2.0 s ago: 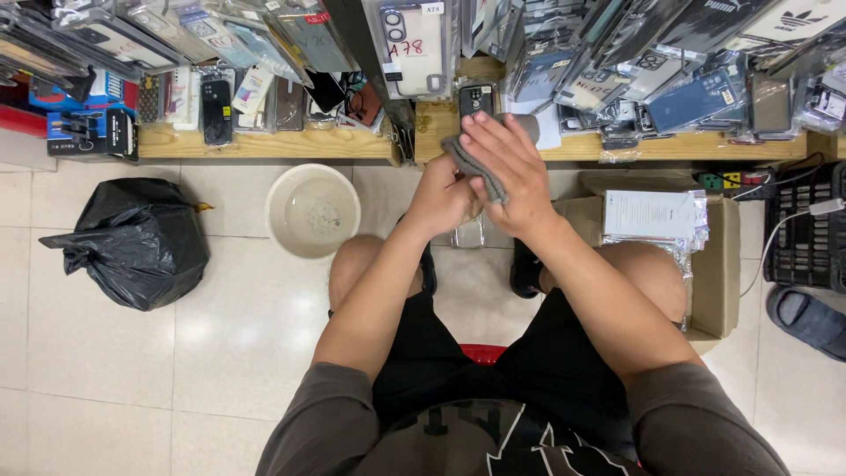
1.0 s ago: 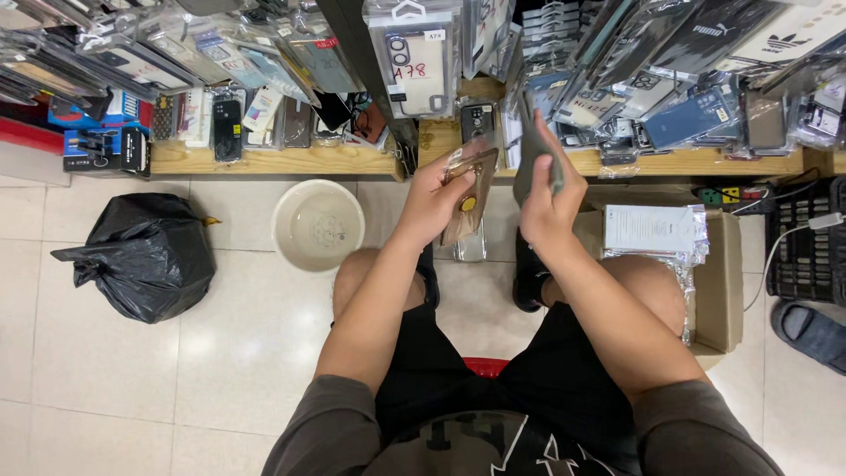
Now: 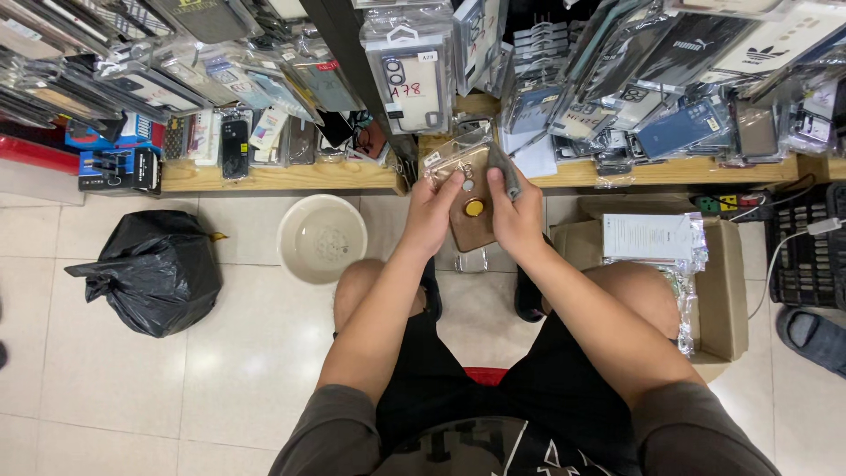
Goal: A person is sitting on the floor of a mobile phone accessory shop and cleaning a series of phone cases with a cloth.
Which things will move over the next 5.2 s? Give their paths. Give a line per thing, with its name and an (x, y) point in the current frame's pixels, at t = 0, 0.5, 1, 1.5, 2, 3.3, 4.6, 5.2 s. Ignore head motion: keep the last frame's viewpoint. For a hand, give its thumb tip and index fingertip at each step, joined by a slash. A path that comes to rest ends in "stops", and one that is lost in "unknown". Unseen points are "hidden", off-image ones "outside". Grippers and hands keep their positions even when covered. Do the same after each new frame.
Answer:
gray cleaning cloth: (504, 165) (485, 194) (508, 173) (519, 154) (467, 217) (445, 200) (481, 180) (486, 160)
gold phone case with ring holder in plastic sleeve: (469, 198) (413, 168) (433, 150) (451, 157) (424, 141) (423, 147) (455, 179) (473, 224)
left hand: (468, 167)/(470, 184) (383, 151)/(389, 145) (433, 165)/(425, 150) (455, 170)/(446, 154) (431, 179)/(430, 164) (427, 155)/(400, 124) (448, 158)/(478, 158) (467, 190)/(504, 179)
right hand: (493, 164)/(484, 166) (466, 185)/(469, 197) (509, 159)/(505, 164) (516, 134)/(505, 142) (474, 186)/(471, 186) (440, 238)/(439, 196) (492, 207)/(476, 165) (487, 199)/(476, 147)

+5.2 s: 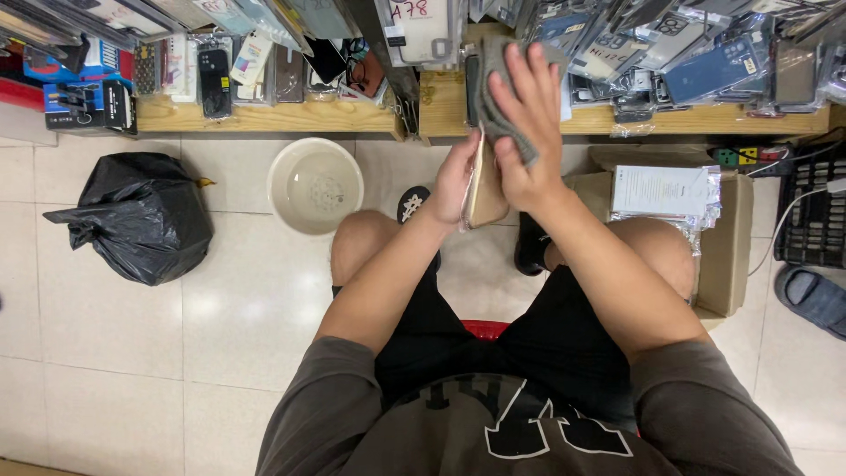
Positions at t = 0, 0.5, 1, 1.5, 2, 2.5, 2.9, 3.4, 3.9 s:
gray cleaning cloth: (506, 95) (556, 84) (527, 112) (506, 133) (468, 148) (502, 114) (567, 88) (501, 105) (545, 74)
gold phone case with ring holder in plastic sleeve: (484, 172) (486, 162) (477, 154) (462, 131) (441, 79) (485, 146) (483, 115) (455, 99) (482, 116)
left hand: (479, 133)/(522, 121) (495, 128)/(499, 98) (478, 127)/(483, 97) (451, 92)/(468, 98) (410, 83)/(437, 67) (473, 121)/(508, 101) (462, 114)/(479, 99) (436, 104)/(450, 73) (458, 112)/(476, 93)
right hand: (505, 143)/(495, 79) (571, 111)/(556, 59) (545, 93)/(527, 113) (549, 98)/(516, 96) (427, 204)/(422, 156) (482, 136)/(481, 71) (619, 75)/(601, 42) (485, 143)/(488, 84) (577, 63)/(562, 27)

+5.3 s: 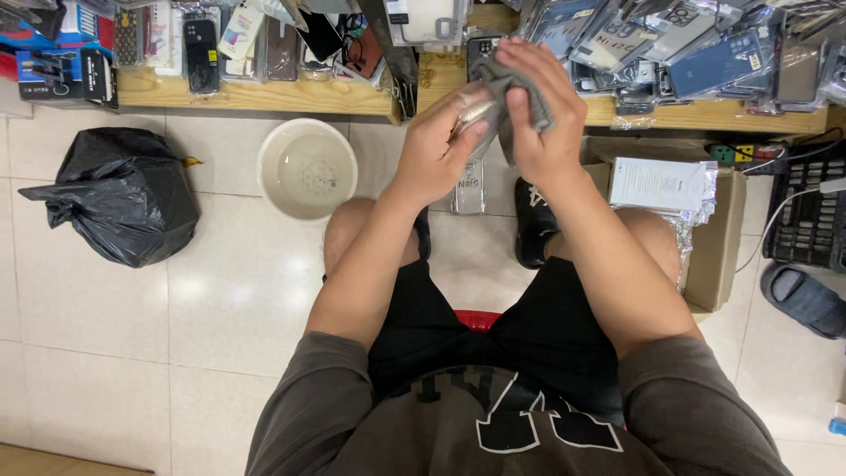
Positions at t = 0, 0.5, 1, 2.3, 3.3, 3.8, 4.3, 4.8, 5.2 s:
gray cleaning cloth: (509, 103) (479, 100) (478, 106) (524, 87) (530, 104) (506, 115) (494, 77) (476, 157) (601, 109)
gold phone case with ring holder in plastic sleeve: (473, 116) hidden hidden (489, 146) (473, 127) (463, 112) (473, 108) (408, 113) (478, 129)
left hand: (484, 123)/(489, 90) (481, 129)/(491, 87) (477, 140)/(480, 137) (482, 153)/(510, 86) (469, 129)/(475, 55) (446, 76)/(444, 67) (461, 87)/(490, 71) (380, 81)/(374, 59) (466, 121)/(469, 119)
right hand: (513, 89)/(497, 59) (463, 163)/(451, 107) (457, 148)/(444, 110) (544, 63)/(543, 76) (545, 65)/(548, 77) (543, 75)/(540, 70) (461, 132)/(470, 75) (502, 131)/(505, 110) (631, 76)/(637, 61)

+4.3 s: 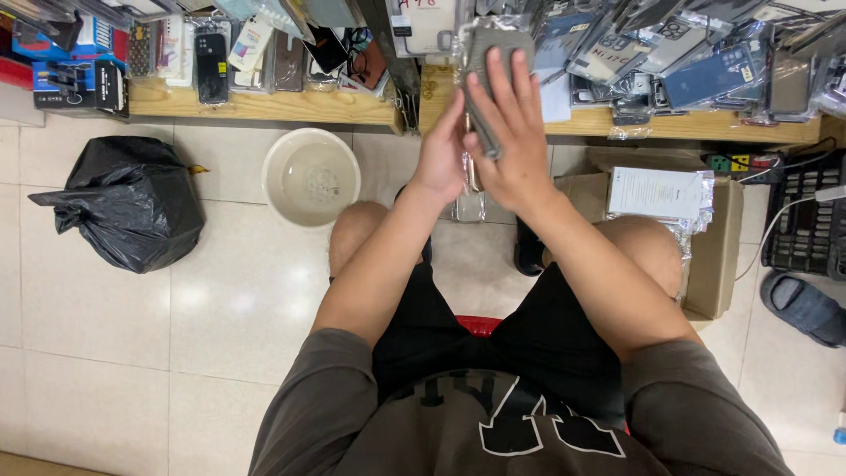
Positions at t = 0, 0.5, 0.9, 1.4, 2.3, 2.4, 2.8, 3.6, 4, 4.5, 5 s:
gray cleaning cloth: (496, 82) (479, 160) (599, 114) (625, 72) (533, 101) (518, 118) (513, 141) (483, 232) (465, 234) (479, 218) (513, 180)
gold phone case with ring holder in plastic sleeve: (476, 112) (413, 117) (480, 136) (484, 91) stops
clear phone case marked NOT9 in plastic sleeve: (469, 206) (469, 206) (469, 206) (469, 206) (469, 206) (469, 206) (469, 206) (469, 206) (469, 168) (466, 155) (456, 115)
left hand: (464, 92)/(492, 77) (386, 86)/(381, 66) (468, 127)/(471, 126) (470, 93)/(463, 75) unknown
right hand: (464, 135)/(473, 79) (504, 135)/(507, 115) (628, 83)/(634, 69) (696, 29)/(692, 29) (561, 56)/(557, 71) (531, 76)/(529, 112) (525, 101)/(525, 127) (481, 204)/(488, 215) (461, 211)/(492, 196) (448, 191)/(472, 173) (481, 147)/(493, 114)

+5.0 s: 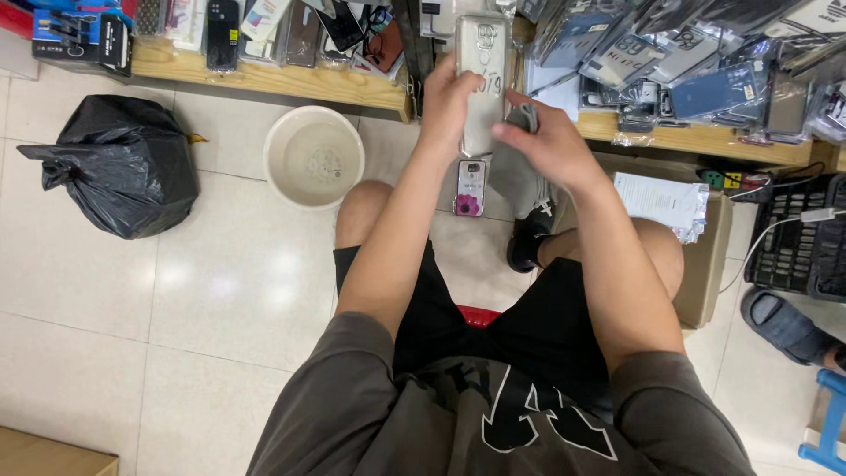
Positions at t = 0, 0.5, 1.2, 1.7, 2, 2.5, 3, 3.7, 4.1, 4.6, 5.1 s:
gray cleaning cloth: (524, 165) (599, 50) (542, 67) (500, 140) (547, 67) (475, 123) (501, 106) (540, 75) (476, 120) (560, 111) (573, 97)
clear phone case marked NOT9 in plastic sleeve: (482, 82) (494, 76) (510, 144) (443, 60) (510, 108) (460, 46) (497, 47) (506, 139) (418, 40) (490, 71) (510, 87)
left hand: (481, 79)/(471, 47) (491, 72)/(490, 39) (497, 92)/(529, 74) (422, 49)/(445, 20) (503, 88)/(521, 54) (435, 62)/(462, 43) (481, 82)/(500, 59) (496, 94)/(523, 66) (412, 49)/(422, 37) (499, 95)/(493, 73) (512, 106)/(514, 107)
right hand: (497, 127)/(509, 98) (666, 31)/(630, 12) (502, 119)/(510, 50) (542, 114)/(519, 119) (554, 111)/(549, 44) (452, 179)/(441, 126) (493, 131)/(509, 73) (515, 117)/(506, 68) (469, 171)/(439, 140) (590, 86)/(571, 54) (612, 76)/(591, 47)

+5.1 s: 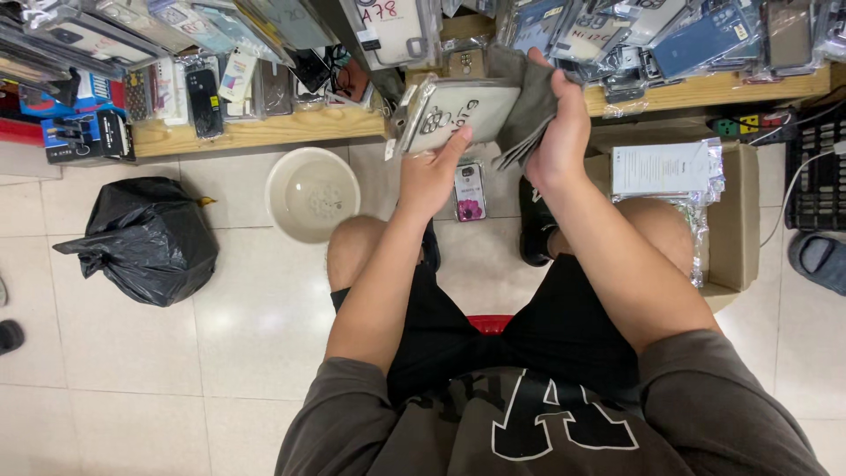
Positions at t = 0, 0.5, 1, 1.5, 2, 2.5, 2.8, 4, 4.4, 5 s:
gray cleaning cloth: (526, 106) (512, 131) (499, 127) (451, 136) (492, 95) (415, 187) (457, 116) (510, 85) (459, 130) (515, 93)
clear phone case marked NOT9 in plastic sleeve: (456, 115) (476, 124) (406, 97) (420, 80) (468, 142) (390, 103) (456, 122) (454, 155) (455, 172) (452, 154)
left hand: (465, 131)/(469, 129) (482, 146)/(486, 142) (421, 117)/(413, 99) (401, 116)/(423, 102) (452, 128)/(490, 107) (385, 101)/(373, 76) (452, 129)/(433, 93) (457, 135)/(461, 100) (463, 151)/(462, 156) (456, 141)/(464, 105)
right hand: (559, 78)/(533, 52) (522, 103)/(498, 62) (512, 90)/(508, 89) (423, 198)/(414, 133) (511, 94)/(499, 52) (427, 223)/(407, 175) (471, 157)/(454, 108) (547, 92)/(534, 75) (454, 149)/(436, 116) (531, 116)/(509, 71)

